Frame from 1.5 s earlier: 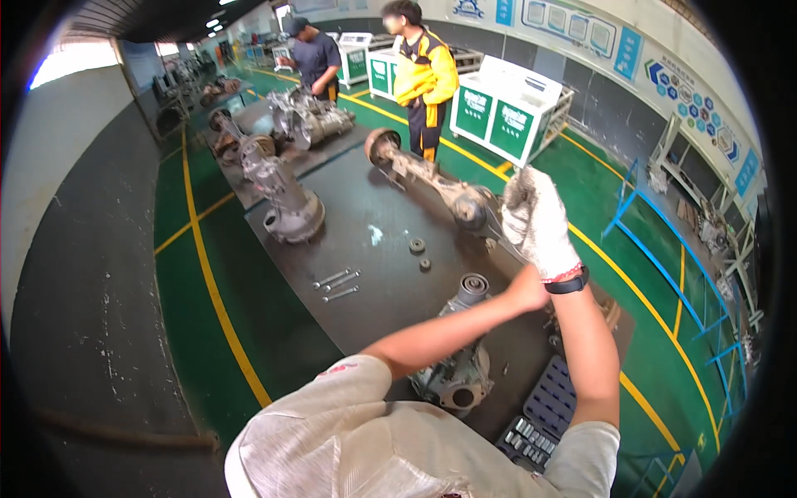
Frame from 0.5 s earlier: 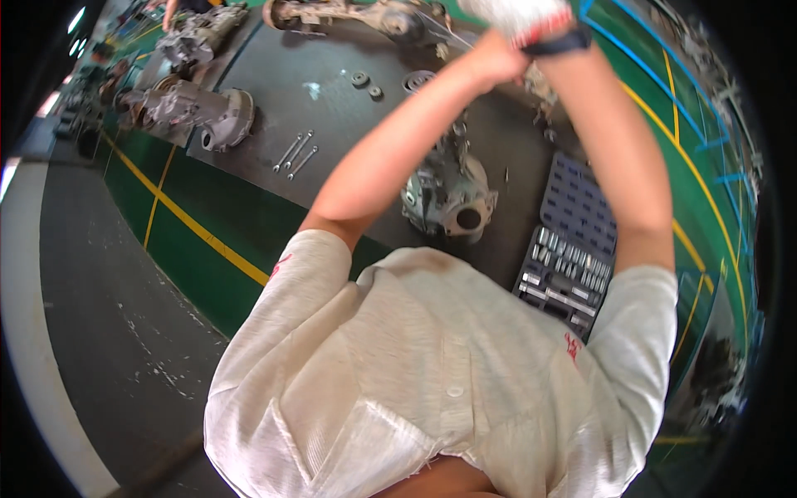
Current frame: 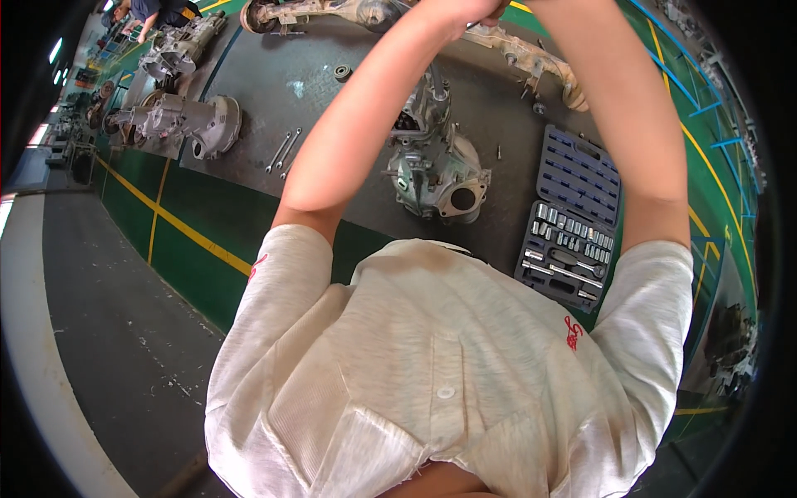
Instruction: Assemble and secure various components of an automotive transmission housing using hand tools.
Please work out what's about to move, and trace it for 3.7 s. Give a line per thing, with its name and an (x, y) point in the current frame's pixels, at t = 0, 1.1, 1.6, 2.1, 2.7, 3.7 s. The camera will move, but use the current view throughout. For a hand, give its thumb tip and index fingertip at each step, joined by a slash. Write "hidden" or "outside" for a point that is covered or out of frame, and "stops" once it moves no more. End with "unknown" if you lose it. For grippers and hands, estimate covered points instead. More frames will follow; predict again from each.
chrome speed handle wrench: hidden hidden (449, 68) (372, 62) (177, 261) (289, 312)
small steel bolt: (499, 152) (499, 152) (499, 152) (499, 152) hidden (526, 118)
left hand: outside (472, 28)/(472, 32) (458, 30)/(453, 50) outside/(327, 26) (170, 237)/(177, 268) (292, 314)/(293, 324)

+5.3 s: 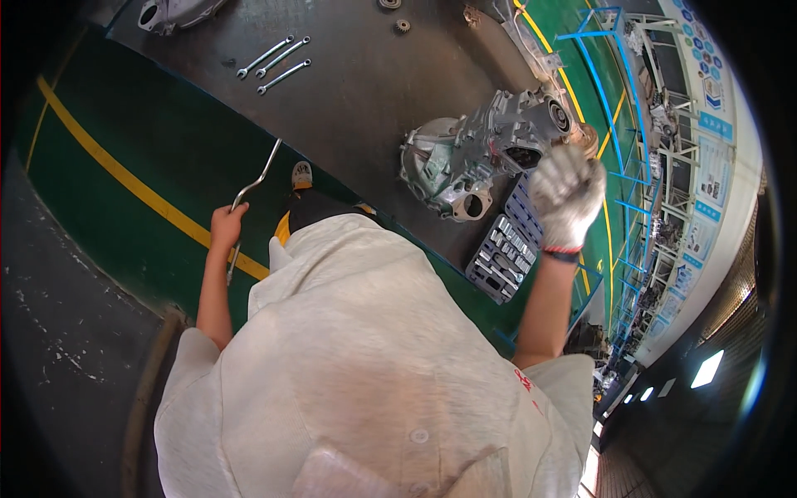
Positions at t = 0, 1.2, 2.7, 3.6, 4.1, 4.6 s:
chrome speed handle wrench: (238, 202) (659, 171) hidden hidden (602, 161) (634, 108)
left hand: (244, 203)/(241, 218) (632, 117)/(590, 137) (609, 79)/(586, 117) (618, 44)/(592, 60) (614, 38)/(584, 44) unknown

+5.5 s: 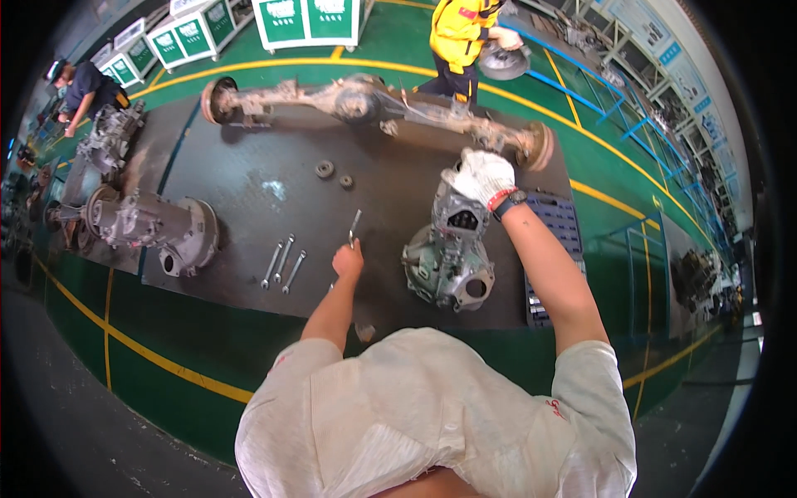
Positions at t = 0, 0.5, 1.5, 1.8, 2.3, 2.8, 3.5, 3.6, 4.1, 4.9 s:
gray-green transmission housing: (452, 245) (452, 245) (489, 281) (496, 277) (457, 242) (435, 257) (441, 262) (441, 259) (451, 239) (450, 241)
chrome speed handle wrench: (351, 243) (369, 253) stops
left hand: (358, 238)/(352, 252) (405, 231)/(397, 239) (428, 250)/(421, 263) (417, 247)/(413, 262) (362, 229)/(365, 241) (377, 253)/(377, 279) (389, 241)/(382, 273) (394, 233)/(383, 263) (441, 188)/(426, 196) (391, 208)/(390, 230)
right hand: (450, 174)/(470, 166) (456, 174)/(476, 167) (539, 290)/(561, 288) (571, 297)/(573, 299) (526, 252)/(518, 256) (503, 259)/(494, 263) (497, 280)/(488, 283) (496, 283)/(487, 287) (497, 288)/(490, 300) (494, 291)/(489, 304)

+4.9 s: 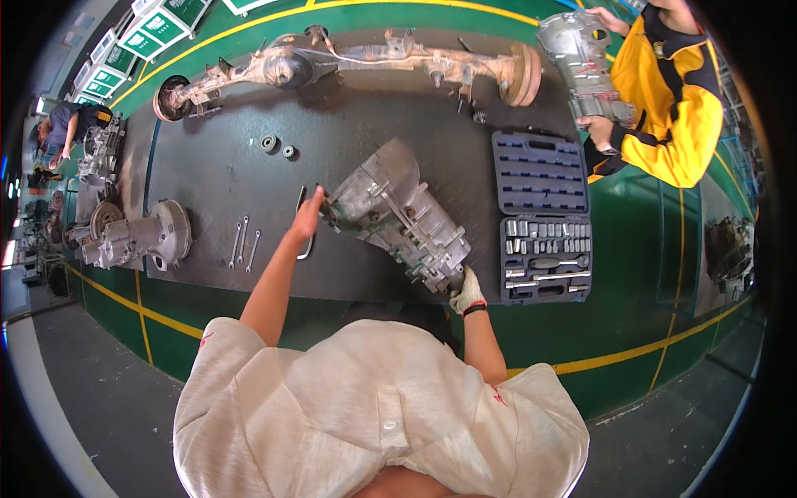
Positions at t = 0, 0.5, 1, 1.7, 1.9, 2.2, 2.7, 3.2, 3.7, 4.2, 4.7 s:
gray-green transmission housing: (396, 214) (391, 244) (377, 237) (383, 228) (377, 235) stops
left hand: (317, 188)/(330, 206) (336, 222)/(324, 244) (346, 185)/(334, 197) (352, 184)/(344, 185) (343, 190)/(335, 193) (305, 210)/(307, 211) (297, 287)/(301, 292) (283, 279)/(285, 282) (306, 265)/(295, 255) (303, 258)/(294, 251) (320, 238)/(312, 238)
right hand: (466, 262)/(459, 277) (470, 270)/(468, 286) (475, 258)/(468, 277) (493, 270)/(489, 279) (504, 275)/(504, 272) (468, 250)/(464, 240) (430, 266)/(435, 263) (422, 262)/(424, 255) (427, 221)/(435, 216) (426, 228)/(432, 223) (438, 217)/(445, 208)

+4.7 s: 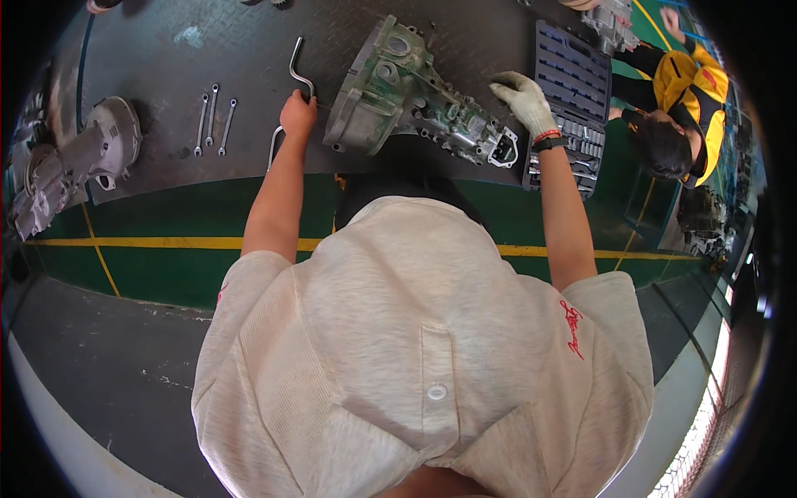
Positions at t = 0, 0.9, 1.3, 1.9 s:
chrome speed handle wrench: (310, 100) (271, 357) (588, 227) (618, 204)
left hand: (315, 99)/(303, 99) (260, 87)/(258, 137) (632, 103)/(561, 129) (541, 72)/(505, 106)
right hand: (492, 88)/(493, 79) (549, 48)/(523, 28) unknown

